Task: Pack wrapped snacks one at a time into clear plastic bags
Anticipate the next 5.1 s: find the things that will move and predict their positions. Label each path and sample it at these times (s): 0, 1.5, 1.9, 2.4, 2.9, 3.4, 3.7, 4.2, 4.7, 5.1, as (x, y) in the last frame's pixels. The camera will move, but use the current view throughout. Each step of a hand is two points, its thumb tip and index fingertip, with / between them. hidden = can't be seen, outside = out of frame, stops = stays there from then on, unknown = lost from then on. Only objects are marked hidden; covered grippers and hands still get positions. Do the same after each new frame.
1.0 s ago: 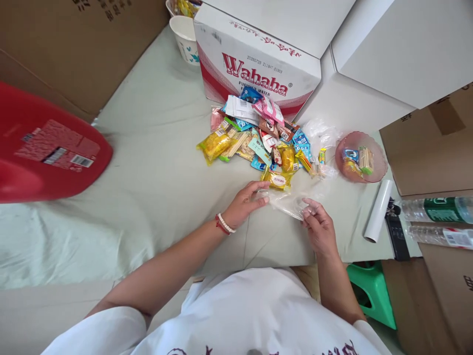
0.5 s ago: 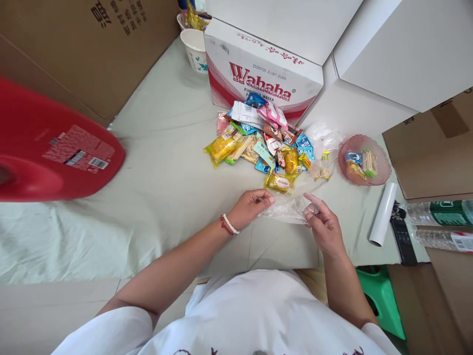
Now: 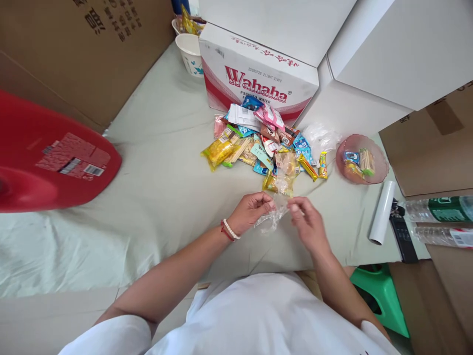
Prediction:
clear plastic bag: (275, 209) (278, 237) (290, 242) (283, 240) (275, 241) (280, 230) (285, 231) stops
yellow wrapped snack cake: (286, 163) (286, 163) (286, 163) (286, 163) (286, 163) (286, 163) (286, 163) (304, 157) (285, 222) (282, 220)
left hand: (279, 205)/(273, 209) (247, 211)/(243, 207) (273, 215)/(263, 217) (257, 210)/(249, 212) (252, 207)/(244, 218) (244, 208)/(238, 199) (260, 225)/(260, 205) (260, 230)/(258, 207) (261, 230)/(259, 208) (262, 230)/(256, 204)
right hand: (292, 207)/(291, 207) (322, 237)/(315, 233) (328, 237)/(321, 235) (313, 236)/(307, 211) (290, 224)/(287, 224) (308, 192)/(308, 197) (311, 175)/(309, 176) (306, 164)/(306, 156) (294, 206)/(292, 207) (286, 227)/(284, 214)

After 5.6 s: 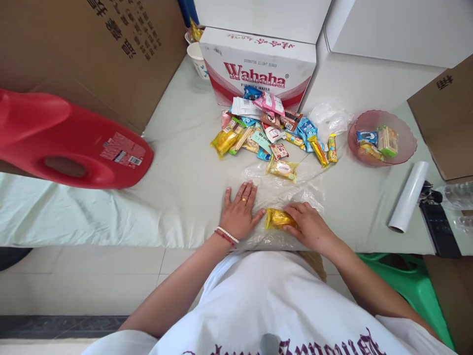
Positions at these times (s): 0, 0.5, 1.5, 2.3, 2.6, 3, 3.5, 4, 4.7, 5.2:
clear plastic bag: (285, 212) (280, 210) (272, 190) (278, 192) (281, 195) (277, 206) (284, 199) (286, 199) (289, 204) (392, 128)
yellow wrapped snack cake: (280, 218) (274, 204) (278, 203) (280, 203) (281, 203) (279, 203) (277, 197) (281, 199) (289, 205) (391, 128)
left hand: (264, 210)/(257, 186) (254, 208)/(250, 186) (226, 192)/(220, 186) (265, 201)/(271, 192) (265, 202)/(272, 194) (235, 190)/(236, 184) (271, 205)/(275, 203) (275, 197)/(270, 188) (277, 213)/(279, 202) (202, 219)/(200, 216)
right hand: (287, 224)/(282, 212) (283, 209)/(277, 196) (305, 183)/(303, 177) (279, 175)/(276, 161) (277, 177)/(277, 179) (281, 218)/(264, 211) (285, 212)/(273, 204) (303, 196)/(301, 195) (291, 208)/(287, 198) (395, 122)/(400, 124)

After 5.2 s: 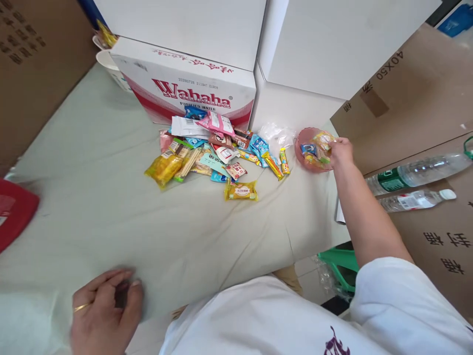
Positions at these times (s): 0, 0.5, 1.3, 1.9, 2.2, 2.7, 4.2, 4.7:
clear plastic bag: (324, 142) (305, 149) (308, 151) stops
yellow wrapped snack cake: (324, 142) (305, 149) (308, 151) stops
clear plastic bag: hidden hidden (257, 214) (248, 232) (245, 231) (234, 233) (235, 227) (224, 216)
left hand: (140, 281)/(138, 276) (143, 282)/(147, 274) (239, 247)/(236, 232) (229, 225)/(227, 228) (231, 228)/(225, 231) (208, 220)/(206, 224) (230, 241)/(232, 237) (235, 235)/(228, 243)
right hand: (325, 138)/(328, 139) (304, 135)/(304, 135) (263, 219)/(265, 213) (267, 226)/(267, 227) (260, 223)/(259, 212) (261, 248)/(249, 250) (239, 219)/(245, 216) (233, 230)/(236, 223)

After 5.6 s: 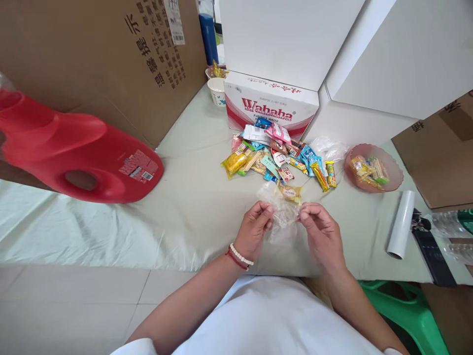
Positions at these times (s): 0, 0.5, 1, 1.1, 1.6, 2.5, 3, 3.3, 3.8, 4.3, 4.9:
clear plastic bag: (282, 209) (289, 215) (283, 212) (280, 212) (283, 214) (280, 214) (280, 221) (273, 229) (289, 233) (290, 233) (281, 233)
yellow wrapped snack cake: (289, 192) (289, 192) (289, 192) (289, 192) (289, 192) (289, 192) (289, 192) (289, 192) (289, 192) (288, 192) (305, 203)
left hand: (276, 205)/(271, 213) (250, 194)/(243, 205) (250, 190)/(248, 199) (249, 194)/(244, 203) (276, 210)/(267, 216) (256, 209)/(248, 214) (273, 230)/(262, 224) (244, 240)/(235, 235) (276, 239)/(279, 221) (277, 253)/(280, 223) (270, 229)/(277, 203)
right hand: (303, 213)/(302, 215) (337, 214)/(336, 219) (318, 211)/(318, 215) (315, 211)/(316, 216) (317, 212)/(318, 212) (311, 218)/(312, 223) (314, 217)/(315, 222) (311, 224)/(311, 230) (316, 222)/(316, 226) (294, 196)/(290, 189) (312, 215)/(311, 201)

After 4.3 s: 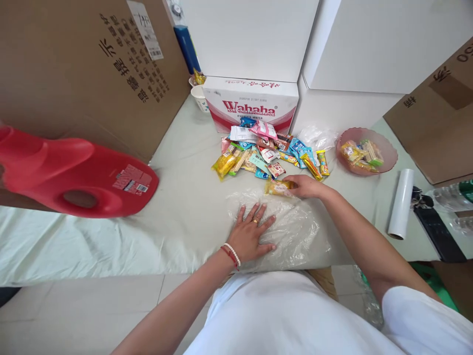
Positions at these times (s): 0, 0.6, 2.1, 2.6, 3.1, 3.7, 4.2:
clear plastic bag: (287, 227) (276, 228) (273, 222) (270, 222) (272, 214) (270, 212) (260, 213)
yellow wrapped snack cake: (280, 187) (293, 195) (271, 214) (271, 214) (271, 214) (272, 214) (267, 211)
left hand: (275, 248)/(276, 218) (265, 226)/(269, 200) (240, 271)/(251, 246) (238, 236)/(246, 227) (242, 236)/(253, 227) (254, 209)/(249, 203) (228, 227)/(228, 214)
right hand: (287, 191)/(283, 184) (301, 206)/(301, 193) (306, 255)/(297, 248) (299, 211)/(297, 213) (287, 198)/(290, 200) (287, 197)/(290, 199) (284, 196)/(287, 197)

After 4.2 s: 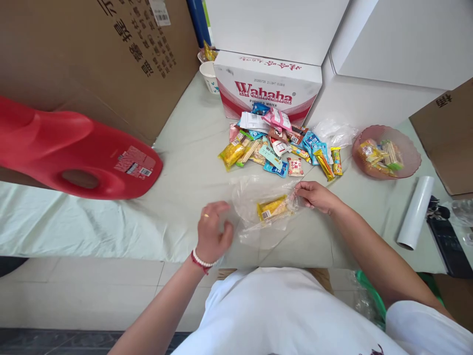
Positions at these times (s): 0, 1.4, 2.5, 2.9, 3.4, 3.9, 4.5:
clear plastic bag: (266, 208) (268, 198) (270, 208) (264, 214) (270, 209) (285, 202) (287, 209)
left hand: (233, 220)/(233, 207) (269, 213)/(273, 205) (243, 212)/(238, 199) (223, 224)/(228, 228) (253, 221)/(248, 224) (271, 204)/(273, 205) (276, 209)/(269, 200)
right hand: (292, 193)/(295, 195) (284, 176)/(281, 177) (283, 216)/(265, 214) (283, 220)/(265, 217) (281, 224)/(269, 212) (297, 199)/(290, 191) (312, 204)/(304, 205)

